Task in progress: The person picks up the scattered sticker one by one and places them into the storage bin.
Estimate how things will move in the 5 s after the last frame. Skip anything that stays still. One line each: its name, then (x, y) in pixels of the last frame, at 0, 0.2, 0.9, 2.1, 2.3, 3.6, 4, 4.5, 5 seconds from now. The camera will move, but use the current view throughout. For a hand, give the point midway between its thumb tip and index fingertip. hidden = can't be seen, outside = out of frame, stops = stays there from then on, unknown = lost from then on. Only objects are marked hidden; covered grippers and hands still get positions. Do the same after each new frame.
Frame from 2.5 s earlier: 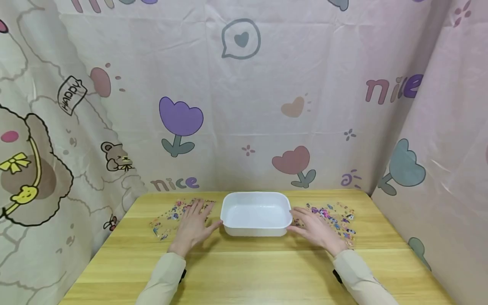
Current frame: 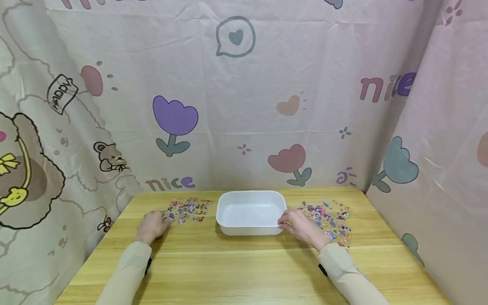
clear sticker sheet with sparse blue and orange stickers: (162, 226) (162, 226) (163, 225) (164, 224) (164, 223) (169, 206) (183, 195) (203, 189) (224, 191)
left hand: (159, 220) (155, 219) (148, 221) (146, 227) (143, 226) (145, 202) (161, 191) (179, 183) (200, 186)

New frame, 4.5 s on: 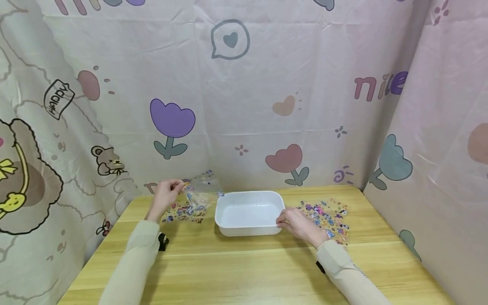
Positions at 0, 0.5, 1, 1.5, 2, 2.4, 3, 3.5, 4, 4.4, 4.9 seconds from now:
clear sticker sheet with sparse blue and orange stickers: (201, 190) (222, 192) (236, 204) (244, 212) (253, 215) stops
left hand: (177, 185) (199, 187) (215, 194) (226, 203) (237, 206) (244, 206) (243, 208) (243, 208) (242, 208) (238, 209) (234, 207)

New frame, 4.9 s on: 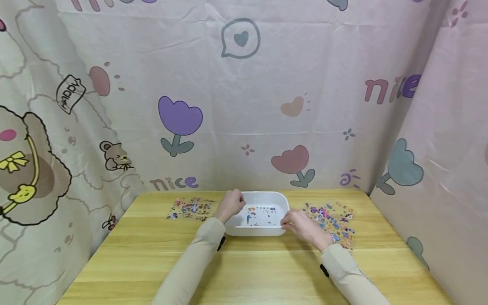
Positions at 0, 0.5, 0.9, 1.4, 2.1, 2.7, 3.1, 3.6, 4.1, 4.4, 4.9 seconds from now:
clear sticker sheet with pink and purple cartoon stickers: (182, 208) (182, 208) (182, 208) (182, 208) (182, 208) (183, 210) (183, 214) (184, 215) (182, 220) stops
left hand: (239, 207) (227, 204) (214, 205) (200, 209) (178, 213) (169, 219) (168, 215) (172, 213) (169, 217) (167, 217) (163, 221)

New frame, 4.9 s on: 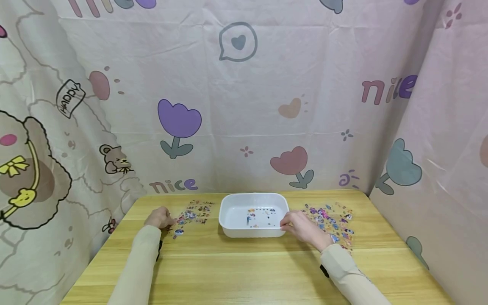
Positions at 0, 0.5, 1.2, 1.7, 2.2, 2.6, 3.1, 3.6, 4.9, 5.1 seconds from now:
clear sticker sheet with pink and purple cartoon stickers: (181, 223) (184, 222) (184, 212) (187, 206) (196, 195) (208, 191) (230, 196) (242, 207) (259, 218) (260, 218)
left hand: (163, 224) (162, 216) (162, 200) (166, 194) (175, 183) (189, 179) (210, 183) (226, 192) (240, 214) (239, 216)

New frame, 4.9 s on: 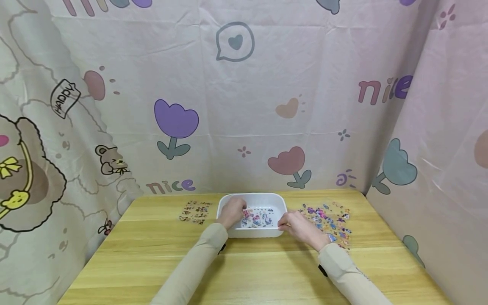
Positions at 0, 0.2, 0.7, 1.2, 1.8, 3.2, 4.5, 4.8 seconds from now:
left hand: (238, 214) (237, 216) (232, 212) (231, 206) (216, 200) (186, 207) (185, 215) (184, 210)

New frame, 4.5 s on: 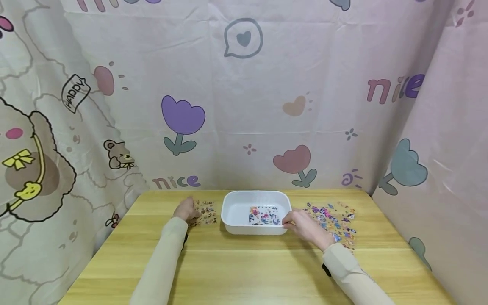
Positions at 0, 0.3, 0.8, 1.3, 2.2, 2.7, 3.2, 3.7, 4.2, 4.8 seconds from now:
clear sticker sheet with small brown stickers: (202, 213) (202, 213) (203, 208) (204, 212) (204, 195) (212, 181) (236, 188) (252, 203) (259, 212) (261, 213)
left hand: (190, 211) (189, 206) (188, 197) (187, 200) (185, 180) (192, 171) (213, 179) (231, 191) (241, 202) (242, 206)

